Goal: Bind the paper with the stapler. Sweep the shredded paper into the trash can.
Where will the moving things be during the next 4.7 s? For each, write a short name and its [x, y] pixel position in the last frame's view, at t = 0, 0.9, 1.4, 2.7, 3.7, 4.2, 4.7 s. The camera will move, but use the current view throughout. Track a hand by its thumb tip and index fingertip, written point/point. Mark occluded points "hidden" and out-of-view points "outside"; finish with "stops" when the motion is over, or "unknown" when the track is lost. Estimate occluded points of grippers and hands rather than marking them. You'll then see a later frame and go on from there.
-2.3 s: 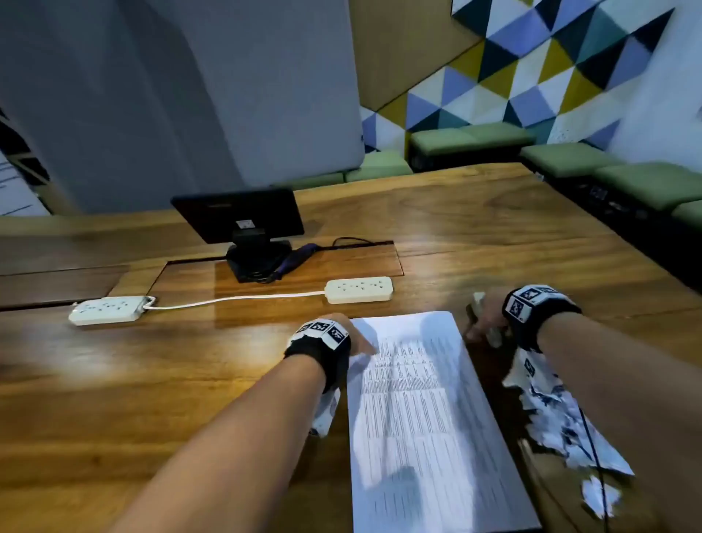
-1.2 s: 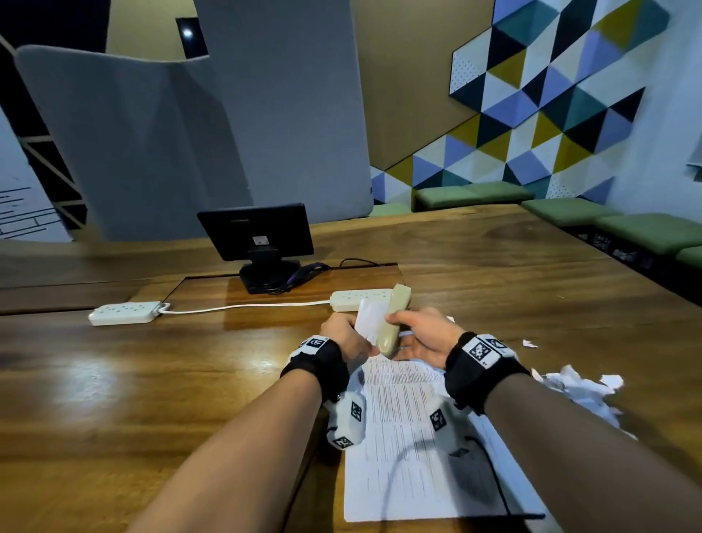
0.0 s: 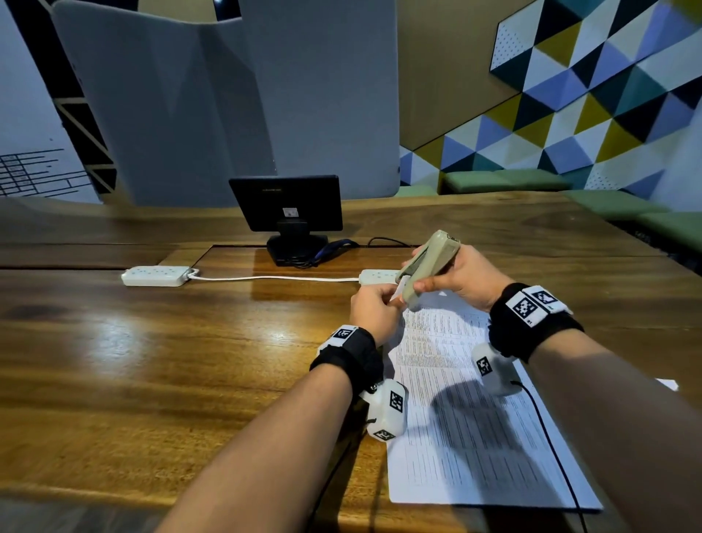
beige stapler: [427, 265] [426, 253] [485, 251] [541, 313] stops
stack of printed paper: [461, 401] [464, 410] [461, 403] [450, 383] stops
left hand: [406, 296]/[410, 296] [417, 286]/[408, 277] [397, 309]/[385, 302] [636, 489]/[614, 469] outside/[626, 512] [698, 494]/outside outside
right hand: [411, 289]/[410, 260] [412, 282]/[412, 259] [460, 258]/[477, 261] outside outside outside outside

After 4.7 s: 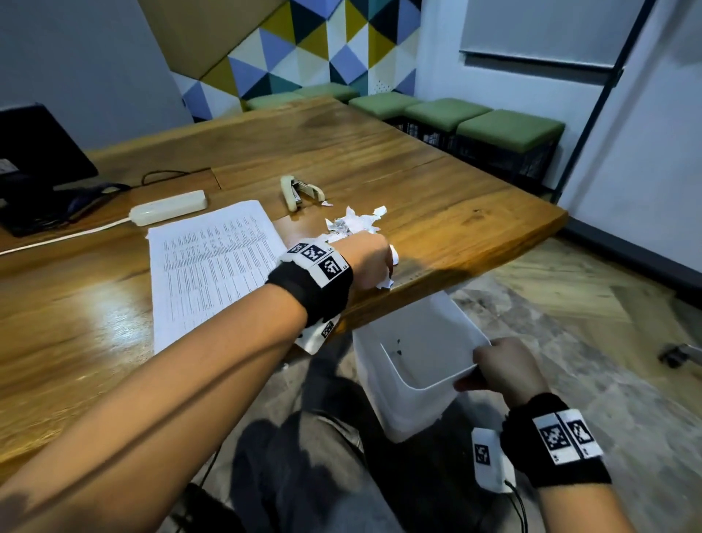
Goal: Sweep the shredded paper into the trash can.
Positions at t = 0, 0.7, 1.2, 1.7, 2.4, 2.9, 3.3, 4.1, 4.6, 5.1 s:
pile of shredded paper: [360, 229] [360, 229] [360, 229] [360, 229] [360, 229] [366, 241] [361, 247] [381, 254] [374, 240] [365, 244]
white plastic trash can: [419, 363] [410, 364] [414, 362] [411, 365] [403, 361] [407, 356] [410, 352] [408, 353] [413, 355] [414, 357]
left hand: [374, 269]/[385, 272] [380, 269]/[385, 268] [397, 283]/[396, 289] [382, 299]/[393, 300] [388, 258]/[399, 253] [344, 231]/[334, 245] [342, 216]/[341, 224] [380, 223]/[396, 223] [394, 262]/[401, 261] [395, 277]/[414, 265]
right hand: [485, 361]/[472, 370] [475, 357]/[460, 365] [470, 357]/[457, 365] [465, 361]/[459, 365] [465, 353]/[451, 360] [466, 345]/[454, 355] [461, 340]/[451, 350] [469, 346]/[452, 353] [475, 348]/[462, 356] [467, 351]/[458, 357]

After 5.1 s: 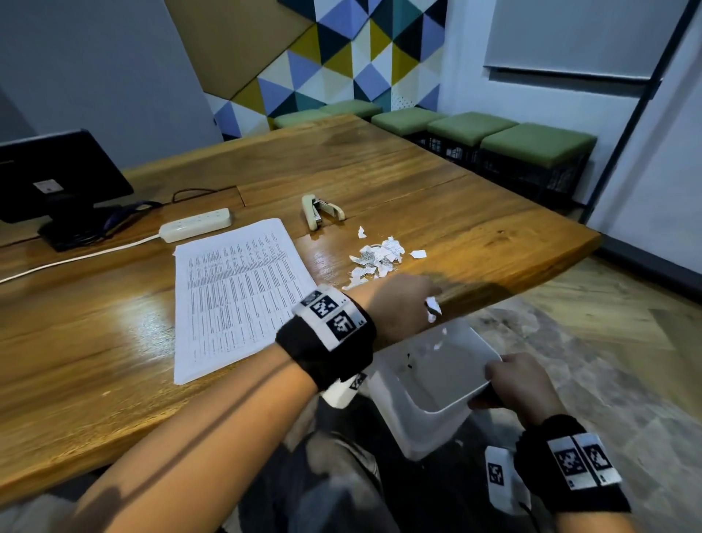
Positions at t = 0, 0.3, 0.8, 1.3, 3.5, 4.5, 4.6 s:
pile of shredded paper: [384, 266] [397, 279] [398, 279] [401, 276] [403, 288] [392, 280] [386, 276]
left hand: [414, 303]/[434, 290] [367, 289]/[360, 304] [391, 296]/[392, 311] [398, 281]/[408, 286] [418, 251]/[432, 259] [397, 299]/[396, 308] [401, 311]/[393, 326]

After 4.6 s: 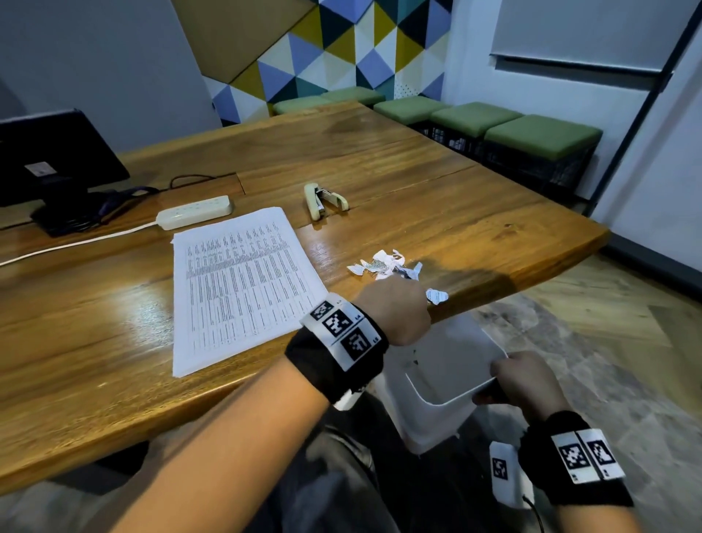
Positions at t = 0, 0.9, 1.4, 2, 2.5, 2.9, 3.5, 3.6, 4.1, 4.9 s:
pile of shredded paper: [393, 269] [379, 264] [411, 273] [412, 273] [433, 280] [443, 286] [425, 295] [425, 295] [425, 294] [420, 304]
left hand: [407, 306]/[400, 320] [430, 298]/[432, 300] [391, 276]/[388, 293] [421, 317]/[426, 324] [411, 285]/[406, 294] [424, 287]/[419, 300] [406, 241]/[404, 246] [395, 243]/[389, 248] [410, 260]/[408, 269] [413, 278]/[414, 277]

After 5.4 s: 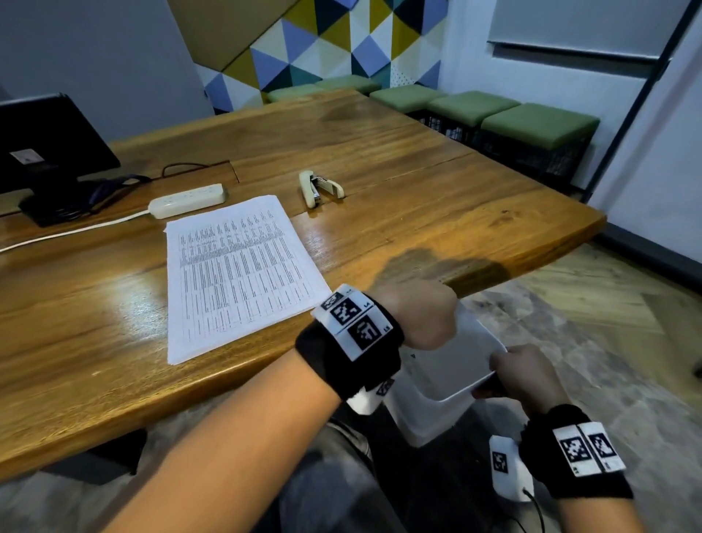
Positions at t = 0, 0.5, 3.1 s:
white plastic trash can: [441, 376] [441, 368] [419, 438]
left hand: [438, 308]/[433, 321] [430, 298]/[428, 294] [409, 414]/[389, 401]

